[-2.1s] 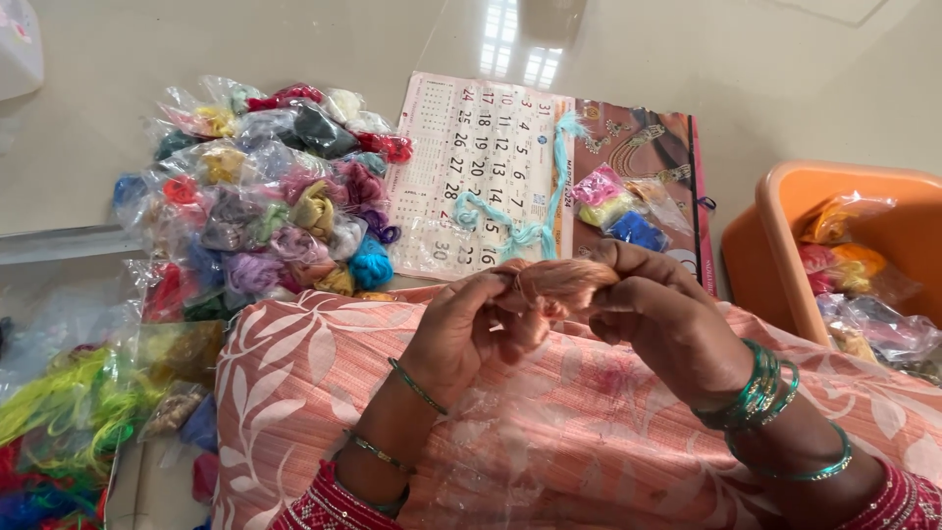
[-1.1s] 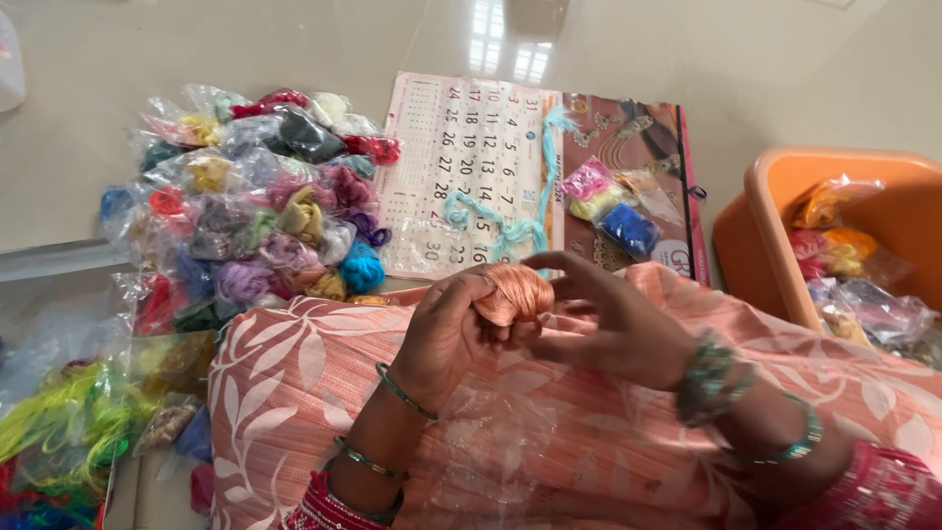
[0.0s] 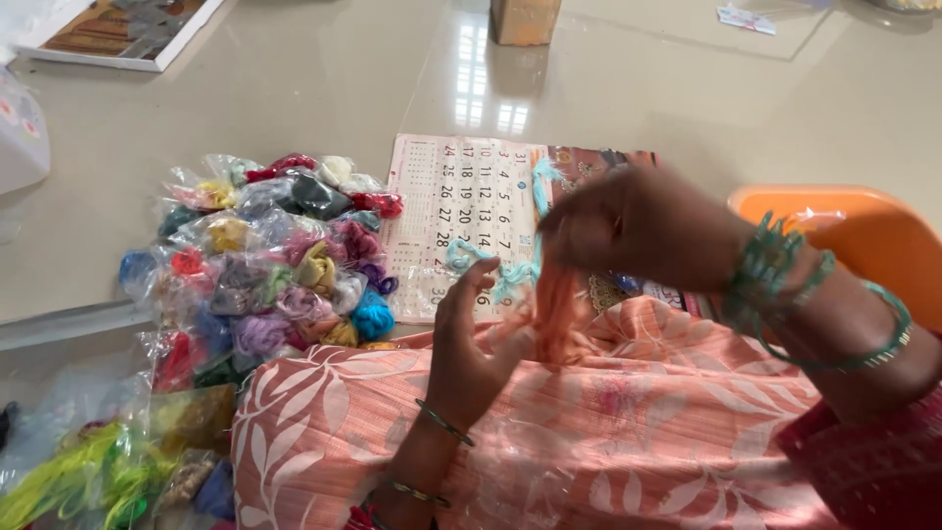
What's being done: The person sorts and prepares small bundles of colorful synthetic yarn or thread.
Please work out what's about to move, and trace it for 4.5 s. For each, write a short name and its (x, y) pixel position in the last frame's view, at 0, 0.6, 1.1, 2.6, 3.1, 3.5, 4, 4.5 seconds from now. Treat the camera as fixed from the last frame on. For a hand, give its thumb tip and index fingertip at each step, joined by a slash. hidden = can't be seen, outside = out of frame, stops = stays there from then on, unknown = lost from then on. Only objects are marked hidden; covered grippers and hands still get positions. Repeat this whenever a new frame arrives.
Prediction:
peach thread skein: (555, 302) (524, 243) (495, 229) (502, 212) stops
light blue thread skein: (492, 265) (492, 265) (492, 265) (524, 311) (510, 306) (517, 305) (521, 291) (515, 313)
left hand: (527, 331)/(495, 262) (505, 336)/(504, 330) (514, 355)/(472, 314) (497, 294)/(512, 292) (507, 292)/(508, 272) (505, 297)/(508, 266) (516, 294)/(514, 281) (510, 294)/(508, 281)
right hand: (554, 259)/(540, 236) (555, 152)/(552, 162) (506, 156)/(512, 164) (541, 284)/(527, 259) (556, 285)/(547, 267) (522, 303)/(523, 282) (524, 299)/(533, 284) (523, 312)/(523, 301)

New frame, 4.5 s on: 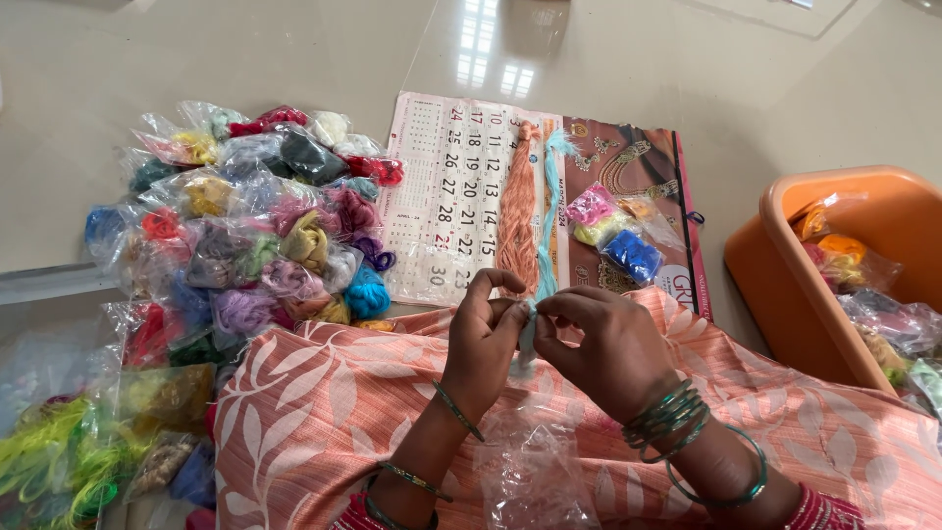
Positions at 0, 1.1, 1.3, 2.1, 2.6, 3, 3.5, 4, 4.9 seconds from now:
light blue thread skein: (527, 327) (540, 315) (541, 316) (542, 318) (532, 343) (545, 334) (534, 333) (548, 322) (552, 323)
left hand: (522, 303)/(521, 288) (538, 315)/(537, 311) (538, 317)/(540, 314) (542, 326)/(526, 330) (540, 336)/(521, 334) (533, 324)/(529, 322) (533, 320)/(527, 322) (528, 305)/(533, 311) (534, 304)/(540, 307)
right hand: (540, 331)/(540, 317) (543, 329)/(565, 325) (543, 331)/(565, 327) (561, 322)/(556, 301) (545, 358)/(549, 335) (569, 329)/(574, 320) (557, 341)/(549, 314) (565, 333)/(563, 306) (571, 314)/(566, 306)

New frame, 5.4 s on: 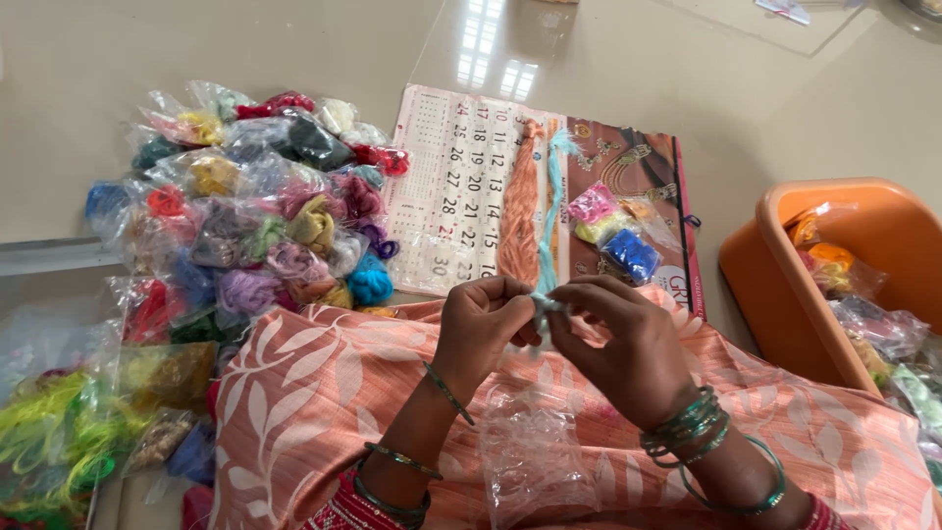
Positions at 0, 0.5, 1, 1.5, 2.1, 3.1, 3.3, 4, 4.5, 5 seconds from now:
light blue thread skein: (542, 314) (532, 301) (542, 318) (539, 315) (544, 323) (556, 316) (562, 320) (572, 327) (561, 330) (556, 342)
left hand: (528, 299)/(533, 305) (544, 306)/(534, 301) (536, 293)/(541, 298) (535, 296)/(531, 305) (540, 302)/(536, 309) (531, 290)/(543, 299) (536, 293)/(550, 303) (544, 307)/(555, 312) (542, 308)/(538, 311) (544, 314)/(537, 309)
right hand: (556, 325)/(553, 296) (553, 328)/(548, 290) (559, 309)/(552, 290) (561, 316)/(555, 280) (569, 320)/(573, 305) (587, 306)/(576, 283) (605, 294)/(580, 296) (612, 312)/(586, 303) (590, 342)/(581, 298) (582, 351)/(572, 317)

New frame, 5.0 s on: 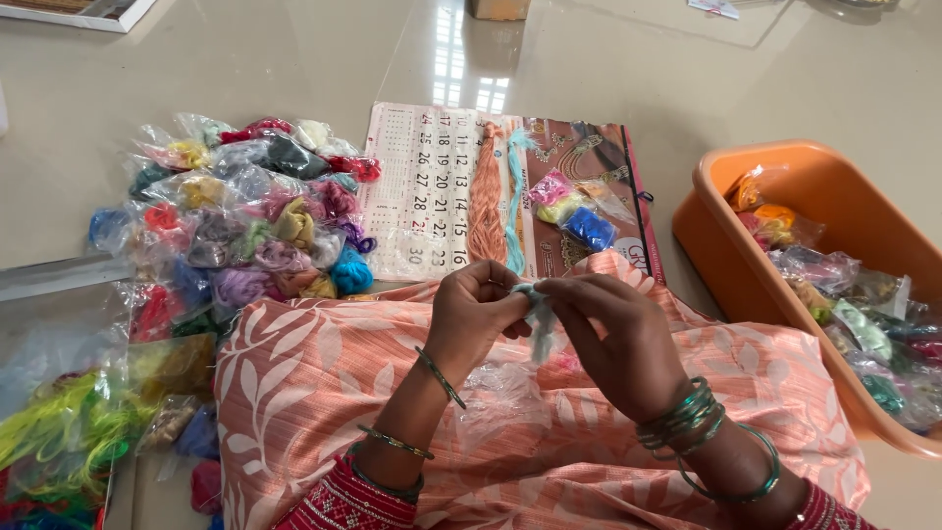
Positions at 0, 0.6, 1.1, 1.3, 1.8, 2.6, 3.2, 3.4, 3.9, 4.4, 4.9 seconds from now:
light blue thread skein: (537, 311) (547, 307) (536, 294) (533, 298) (545, 295) (544, 268) (601, 299) (611, 297) (601, 303) (599, 293) (585, 306)
left hand: (526, 291)/(521, 288) (523, 293)/(539, 292) (549, 298)/(550, 294) (523, 281)/(533, 278) (502, 274)/(518, 279) (470, 265)/(485, 266) (527, 342)/(546, 349) (520, 337)/(534, 361) (495, 316)/(511, 332) (477, 318)/(505, 304) (484, 342)/(481, 275)
right hand: (558, 311)/(546, 282) (572, 295)/(556, 292) (559, 320)/(557, 306) (556, 321)/(556, 317) (580, 290)/(563, 301) (618, 276)/(612, 257) (747, 225)/(728, 221) (776, 231)/(770, 242) (744, 241)/(722, 240) (764, 245)/(763, 254) (675, 266)/(649, 258)

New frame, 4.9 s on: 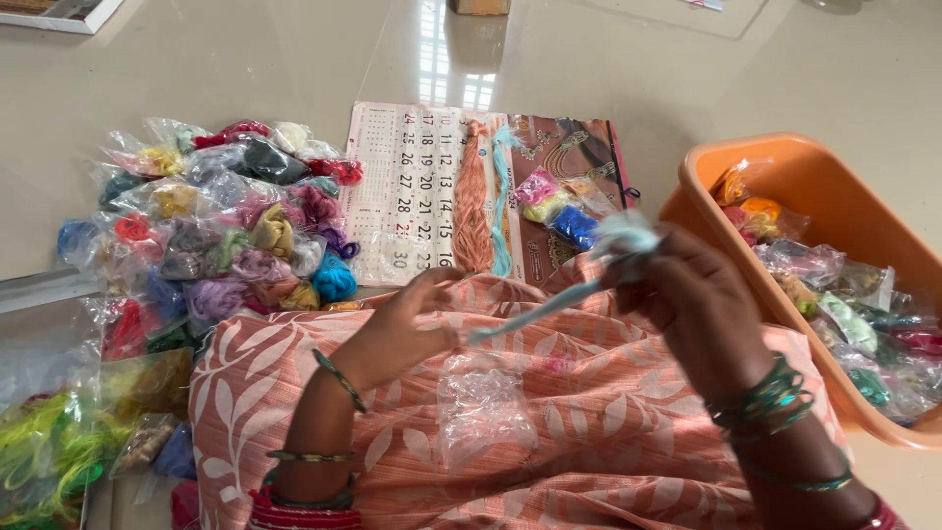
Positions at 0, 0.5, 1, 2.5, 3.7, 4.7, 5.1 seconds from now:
light blue thread skein: (567, 299) (563, 290) (537, 307) (537, 275) (555, 287) (533, 272) (527, 278)
left hand: (467, 339)/(462, 270) (522, 308)/(538, 315) (528, 322)/(547, 311) (433, 247)/(498, 286) (530, 305)/(541, 300) (535, 294)/(537, 294) (534, 300)/(539, 284)
right hand: (656, 255)/(630, 248) (635, 254)/(607, 241) (563, 311)/(541, 271) (653, 258)/(640, 235) (585, 292)/(569, 263) (551, 304)/(558, 276) (553, 305)/(553, 275)

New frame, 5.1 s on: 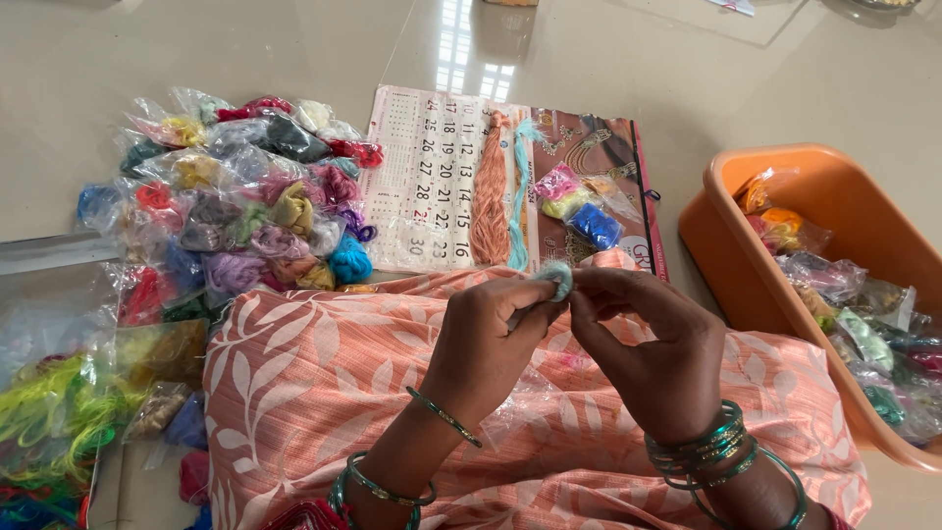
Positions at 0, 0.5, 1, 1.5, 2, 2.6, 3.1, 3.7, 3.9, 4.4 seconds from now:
light blue thread skein: (553, 278) (560, 276) (558, 274) (593, 274) (582, 289) (554, 314) (587, 284) (638, 280) (630, 292) (553, 372)
left hand: (559, 300)/(565, 285) (549, 297)/(560, 309) (554, 303)/(564, 319) (551, 315)/(554, 335) (529, 306)/(528, 329) (544, 326)/(544, 342) (528, 317)/(542, 299) (523, 315)/(544, 302) (517, 316)/(541, 294) (506, 317)/(531, 268)
right hand: (579, 306)/(581, 276) (581, 307)/(571, 286) (558, 326)/(530, 288) (612, 293)/(607, 290) (632, 290)/(621, 253) (575, 315)/(570, 253) (674, 275)/(665, 254) (783, 243)/(779, 226) (767, 263)/(762, 242) (645, 324)/(629, 291)

